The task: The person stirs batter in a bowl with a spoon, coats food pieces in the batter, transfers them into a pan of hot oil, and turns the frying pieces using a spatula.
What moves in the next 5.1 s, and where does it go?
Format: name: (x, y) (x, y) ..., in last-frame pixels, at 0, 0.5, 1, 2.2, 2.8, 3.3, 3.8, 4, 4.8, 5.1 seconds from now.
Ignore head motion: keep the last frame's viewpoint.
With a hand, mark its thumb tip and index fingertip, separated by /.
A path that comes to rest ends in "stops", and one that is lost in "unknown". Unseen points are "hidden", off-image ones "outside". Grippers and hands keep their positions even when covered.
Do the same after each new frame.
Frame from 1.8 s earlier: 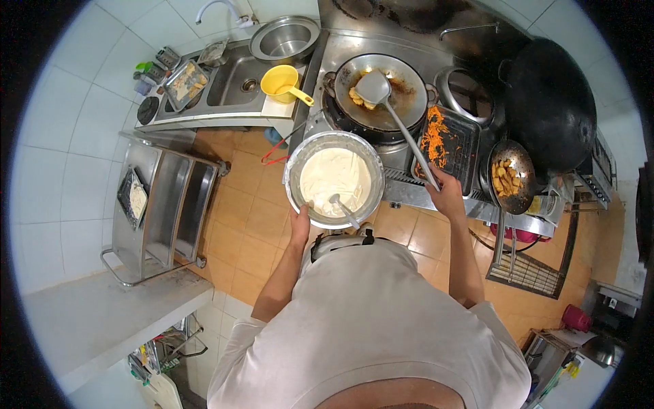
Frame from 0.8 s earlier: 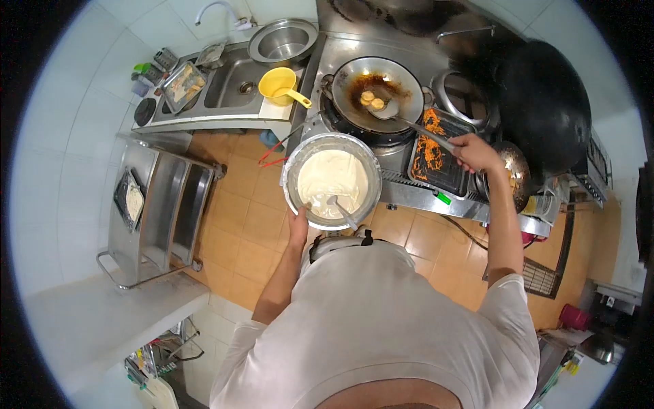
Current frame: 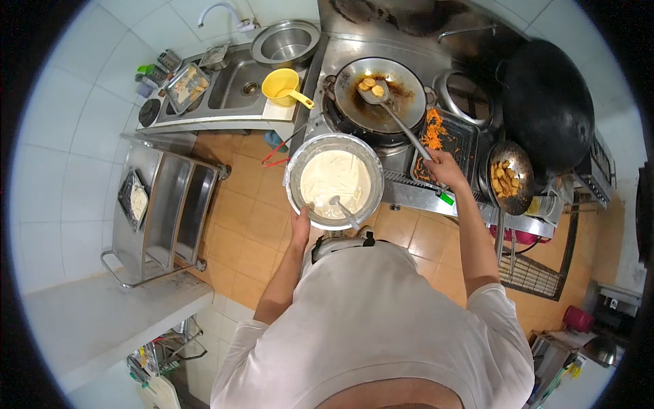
long metal spatula: (401, 124) (398, 127) (401, 142) (411, 146) (407, 142) (429, 137) (435, 128) (417, 128) (399, 133) (398, 136)
round golden fritter: (369, 82) (367, 82) (362, 101) (368, 101) (368, 101) (368, 101) (368, 101) (370, 92) (371, 82) (370, 86)
round golden fritter: (378, 90) (377, 91) (371, 109) (372, 105) (372, 105) (372, 105) (372, 105) (377, 92) (380, 89) (379, 95)
round golden fritter: (364, 86) (363, 88) (360, 109) (361, 113) (357, 117) (371, 108) (371, 108) (368, 101) (365, 90) (364, 97)
right hand: (427, 162)/(423, 150) (425, 169)/(422, 156) (432, 199)/(435, 184) (444, 207)/(446, 193) (449, 209)/(451, 193) (459, 194)/(463, 180) (474, 141)/(474, 142) (448, 154)/(450, 159) (421, 172)/(422, 178) (422, 182)/(423, 180)

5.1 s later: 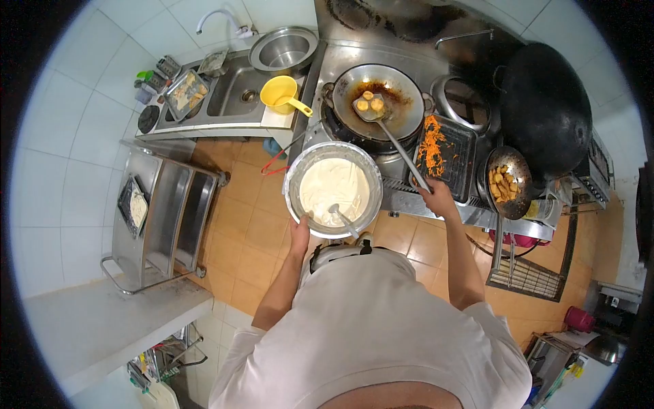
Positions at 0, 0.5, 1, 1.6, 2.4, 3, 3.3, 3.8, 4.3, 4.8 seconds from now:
long metal spatula: (396, 144) (398, 151) (398, 150) (404, 155) (447, 134) (423, 135) (404, 131) (401, 130) (412, 137) (408, 146)
round golden fritter: (368, 95) (355, 106) (361, 105) (370, 103) (370, 103) (370, 103) (361, 87) (362, 86) (370, 98) (355, 112)
round golden fritter: (377, 104) (369, 123) (370, 124) (371, 133) (380, 103) (380, 103) (372, 88) (374, 88) (381, 97) (367, 110)
round golden fritter: (363, 105) (357, 116) (359, 115) (357, 123) (373, 112) (370, 111) (363, 96) (366, 96) (376, 108) (364, 120)
right hand: (420, 190)/(421, 187) (429, 208)/(432, 195) (430, 207)/(431, 196) (449, 220)/(449, 202) (485, 161)/(484, 153) (459, 157)/(464, 164) (436, 169)/(440, 176) (432, 168)/(434, 175) (443, 179)/(445, 176) (448, 184)/(450, 189)

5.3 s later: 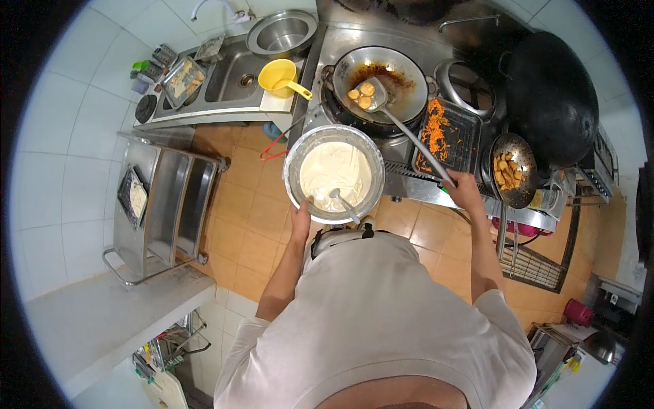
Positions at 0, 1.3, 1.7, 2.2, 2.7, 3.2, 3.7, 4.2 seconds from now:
long metal spatula: (408, 133) (402, 139) (400, 138) (401, 138) (395, 137) (396, 136) (405, 137) (405, 137)
right hand: (444, 182)/(447, 176) (435, 199)/(440, 187) (434, 200)/(439, 188) (433, 199)/(437, 187) (428, 190)/(429, 180) (431, 185)/(429, 187) (439, 191)/(439, 182) (441, 196)/(445, 184)

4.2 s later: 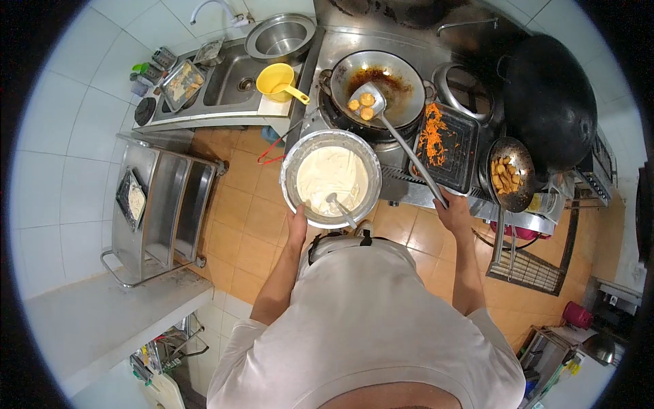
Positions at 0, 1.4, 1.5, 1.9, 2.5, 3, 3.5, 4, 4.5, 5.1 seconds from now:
long metal spatula: (402, 142) (400, 142) (400, 141) (399, 141) (397, 140) (406, 139) (489, 161) (528, 213) (536, 220) (409, 120)
round golden fritter: (354, 104) (352, 104) (352, 103) (350, 103) (348, 102) (355, 96) (467, 95) (532, 168) (522, 164) hidden
round golden fritter: (367, 99) (365, 98) (365, 98) (363, 99) (362, 98) (369, 98) (478, 106) (538, 177) (530, 169) hidden
round golden fritter: (367, 113) (366, 113) (366, 112) (364, 112) (362, 112) (366, 108) (471, 113) (529, 177) (522, 174) hidden
right hand: (437, 201)/(442, 188) (434, 204)/(438, 191) (433, 204)/(438, 190) (432, 203)/(437, 190) (433, 196)/(436, 183) (445, 189)/(442, 191) (501, 239)/(500, 231) (519, 250)/(524, 246) (517, 265)/(525, 260) (446, 183)/(444, 163)

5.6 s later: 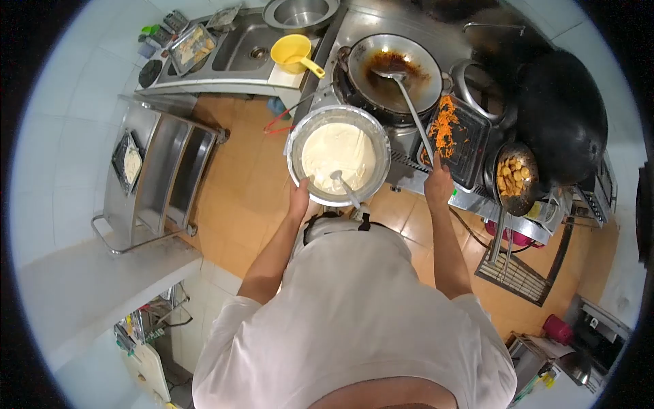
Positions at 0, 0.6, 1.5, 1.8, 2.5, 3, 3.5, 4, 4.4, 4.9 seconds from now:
metal spoon: (347, 189) (345, 183) (346, 155) (343, 156) (409, 92) (436, 86) (424, 78) (418, 79) (417, 76) (432, 74)
batter-coated food strip: hidden hidden (327, 169) (324, 171) (387, 94) (418, 88) (410, 90) stops
right hand: (433, 176)/(438, 154) (350, 190)/(356, 187) (351, 147)/(352, 150) (348, 142)/(350, 149) (431, 82)/(426, 89) (449, 80)/(449, 85) (431, 70)/(433, 75) (421, 71)/(423, 78) (423, 70)/(426, 74) (448, 70)/(446, 76)

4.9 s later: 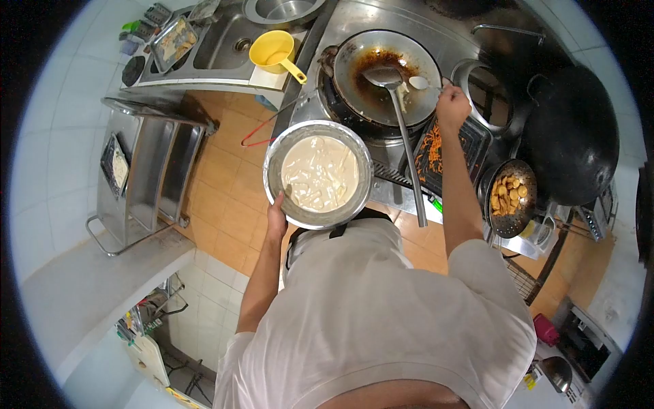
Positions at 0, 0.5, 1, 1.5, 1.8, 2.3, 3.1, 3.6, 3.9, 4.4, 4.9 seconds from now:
metal spoon: (430, 86) (344, 154) (326, 166) (320, 163) (310, 169) (318, 163) (331, 185) (329, 187) (332, 190) (330, 183) (321, 183)
right hand: (449, 84)/(446, 89) (346, 156)/(349, 154) (337, 157)/(338, 160) (332, 158)/(333, 159) (317, 165)/(321, 166) (322, 159)/(327, 158) (334, 169)/(342, 174) (337, 174)/(344, 179) (342, 175)/(348, 181) (343, 169)/(346, 175) (336, 170)/(336, 179)

